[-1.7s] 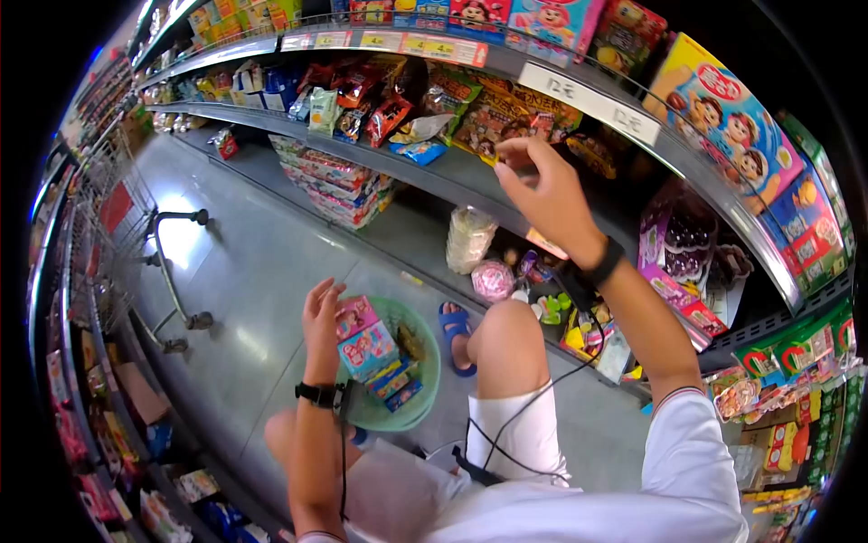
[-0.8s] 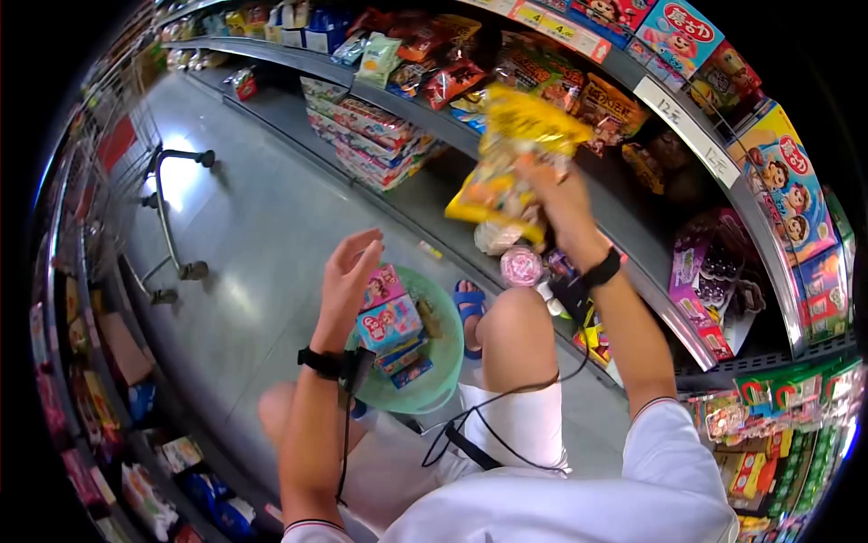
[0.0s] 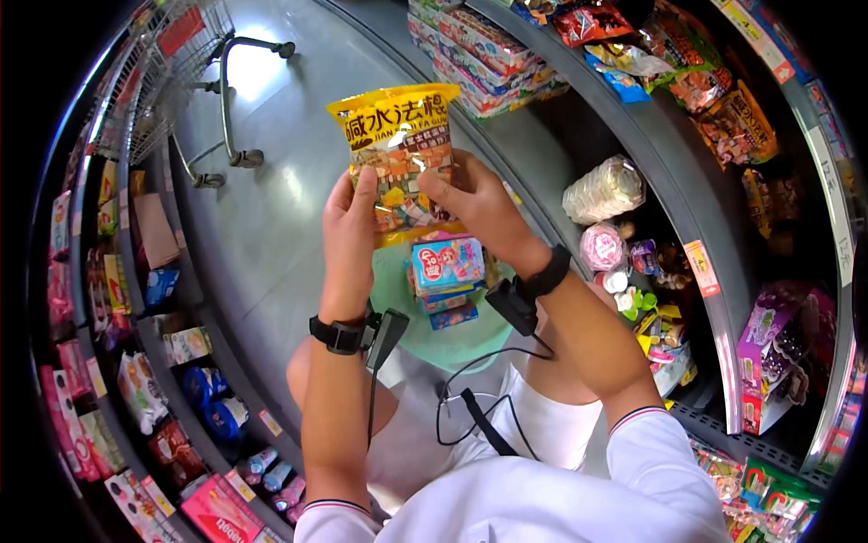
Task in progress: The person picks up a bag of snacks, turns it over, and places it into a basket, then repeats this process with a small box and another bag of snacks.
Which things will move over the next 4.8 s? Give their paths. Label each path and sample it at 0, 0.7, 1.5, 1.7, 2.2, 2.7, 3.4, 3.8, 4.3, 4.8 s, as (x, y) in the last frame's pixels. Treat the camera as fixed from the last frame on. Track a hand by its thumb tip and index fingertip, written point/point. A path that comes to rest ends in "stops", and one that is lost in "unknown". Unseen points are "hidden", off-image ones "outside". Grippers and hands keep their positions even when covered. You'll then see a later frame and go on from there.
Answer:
yellow snack bag: (400, 160) (449, 142) (450, 146) (447, 148) (443, 149) (413, 138) (406, 129) (411, 127) (411, 129) (446, 152)
left hand: (367, 170)/(384, 170) (415, 176)/(431, 175) (399, 170)/(434, 173) (398, 173)/(431, 173) (395, 174)/(425, 174) (375, 175)/(403, 168) (401, 184)/(404, 171) (406, 187)/(407, 174) (410, 186)/(404, 172) (431, 197)/(430, 186)
right hand: (425, 177)/(425, 162) (477, 159)/(470, 151) (483, 156)/(472, 152) (482, 157)/(470, 154) (477, 162)/(464, 152) (455, 179)/(447, 163) (460, 176)/(458, 153) (463, 177)/(461, 157) (459, 177)/(459, 154) (479, 160)/(469, 149)

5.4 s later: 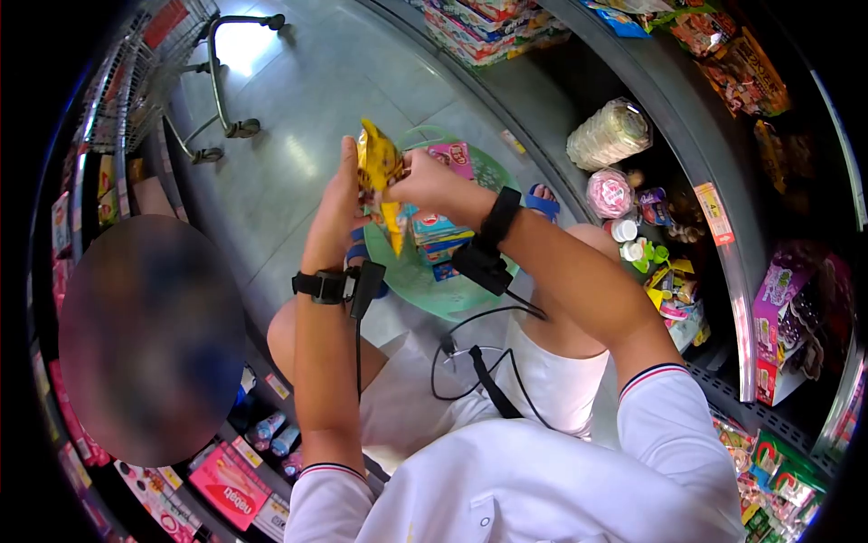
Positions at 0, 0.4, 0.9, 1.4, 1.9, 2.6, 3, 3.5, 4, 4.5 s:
yellow snack bag: (381, 179) (403, 242) stops
white Dove chocolate pouch: outside outside outside outside outside (415, 123) (417, 117) (384, 170) (394, 186) hidden
left hand: (352, 140)/(373, 166) (363, 154)/(366, 164) (412, 107)/(415, 112) (402, 80)/(407, 83) (370, 93)/(386, 93) (385, 137)/(393, 128) (390, 119)/(392, 109) (378, 172)/(375, 161) (378, 164)/(376, 159) (385, 87)/(397, 83)
right hand: (382, 193)/(385, 187) (387, 192)/(393, 177) (516, 73)/(521, 57) outside/(645, 4) outside (427, 87)/(426, 98) (437, 88)/(433, 93) (391, 167)/(404, 159) (396, 190)/(409, 176) (556, 42)/(555, 37)

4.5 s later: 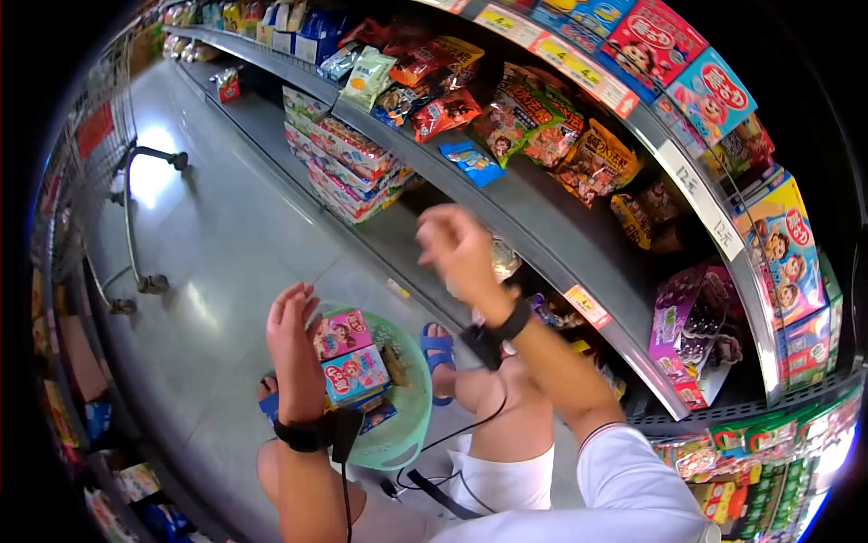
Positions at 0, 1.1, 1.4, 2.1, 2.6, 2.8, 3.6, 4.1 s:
green snack bag: (515, 115) (457, 180) (343, 317) (393, 350) (381, 340) (363, 337) (382, 318) (373, 312)
left hand: (296, 295)/(302, 284) (276, 259)/(294, 244) (311, 306)/(316, 302) (359, 359)/(371, 354) (364, 364)/(367, 357) (349, 362)/(354, 355) (360, 369)/(357, 356) (361, 368)/(363, 354)
right hand: (426, 228)/(425, 221) (489, 186)/(491, 191) (365, 303)/(364, 302) (425, 334)/(413, 337) (425, 338)/(412, 326) (399, 365)/(396, 339) (410, 363)/(405, 348) (409, 361)/(407, 352)

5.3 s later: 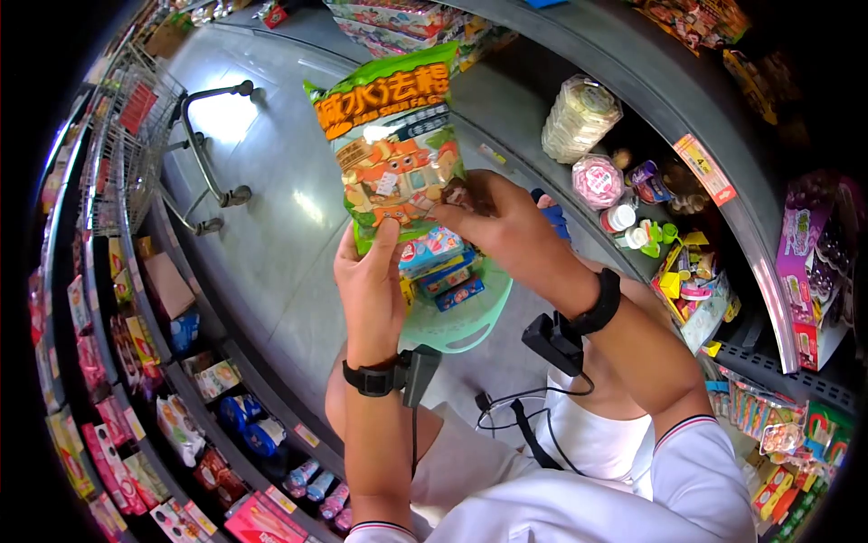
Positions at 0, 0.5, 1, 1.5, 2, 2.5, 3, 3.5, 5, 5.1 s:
green snack bag: (393, 145) (401, 128) (352, 212) (387, 194) (381, 203) (379, 215) (382, 221) (390, 232) stops
left hand: (387, 221)/(382, 203) (398, 222)/(356, 191) (309, 234)/(371, 194) (345, 224)/(371, 208) (329, 231)/(360, 211) (322, 233)/(355, 211) (327, 233)/(359, 218) (333, 232)/(362, 234) (353, 232)/(377, 233) (352, 231)/(376, 230)
right hand: (434, 210)/(447, 200) (438, 200)/(458, 186) (392, 266)/(421, 191) (412, 236)/(432, 196) (406, 239)/(427, 201) (414, 229)/(426, 205) (420, 230)/(436, 196) (428, 238)/(426, 203) (412, 268)/(407, 218) (411, 266)/(409, 217)

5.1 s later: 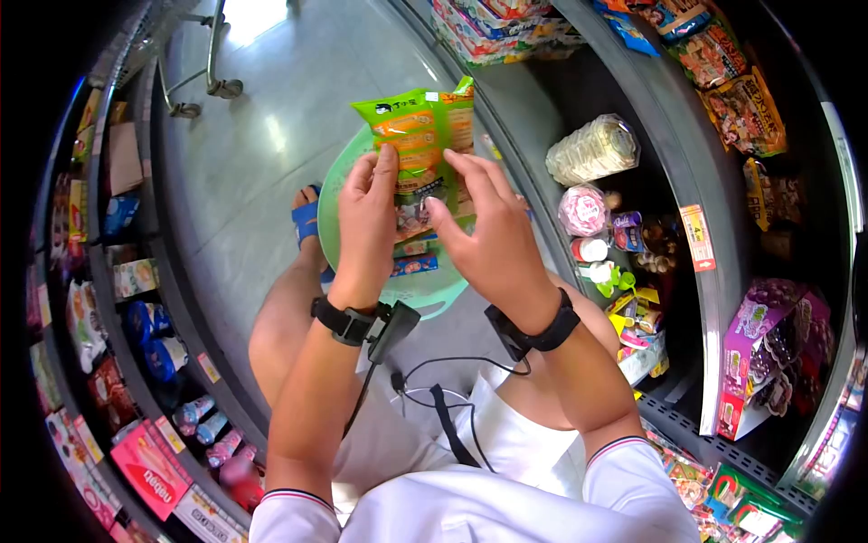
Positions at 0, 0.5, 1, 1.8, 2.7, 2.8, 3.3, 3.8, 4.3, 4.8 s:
green snack bag: (420, 160) (411, 140) (424, 130) (455, 181) (399, 222) (392, 228) (416, 249) stops
yellow snack bag: (745, 111) (745, 111) (745, 111) (745, 111) (745, 111) (745, 111) (745, 111) (745, 111) (745, 111) (769, 119)
left hand: (383, 146)/(403, 157) (375, 150)/(394, 159) (402, 160)/(412, 157) (381, 146)/(416, 150) (361, 201)/(367, 196) (354, 206)/(353, 197) (346, 160)/(342, 149) (379, 68)/(377, 69) (388, 46)/(383, 45) (386, 75)/(384, 73)
right hand: (438, 205)/(456, 156) (449, 202)/(467, 157) (448, 201)/(481, 152) (537, 129)/(490, 137) (432, 203)/(435, 195) (424, 215)/(435, 202) (444, 167)/(459, 154) (587, 56)/(602, 49) (742, 112)/(739, 118) (766, 108)/(766, 111)

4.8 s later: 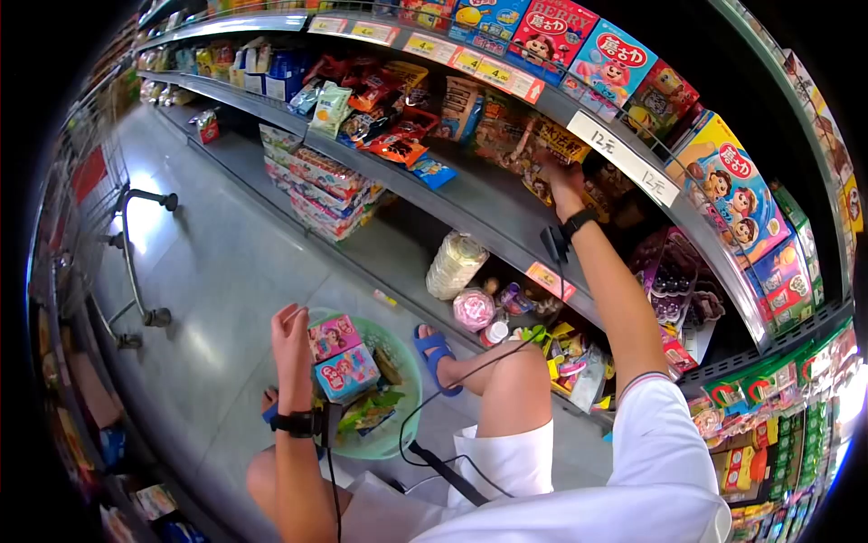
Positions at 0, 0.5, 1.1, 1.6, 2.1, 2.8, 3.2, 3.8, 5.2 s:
yellow snack bag: (551, 156) (374, 286) (367, 296) (364, 299) (354, 307) (329, 388) (344, 427) (364, 434) (364, 434)
left hand: (300, 311)/(296, 306) (350, 321)/(353, 320) (362, 334)/(357, 326) (355, 327)/(349, 319) (344, 329)/(341, 324) (293, 333)/(292, 338) (295, 338)/(291, 333) (292, 319)/(298, 312) (289, 328)/(292, 324)
right hand: (542, 154)/(546, 150) (380, 283)/(374, 279) (377, 276)/(369, 279) (374, 279)/(371, 283) (367, 290)/(360, 294) (351, 390)/(353, 374) (365, 423)/(363, 408) (410, 233)/(407, 233) (493, 133)/(497, 140)

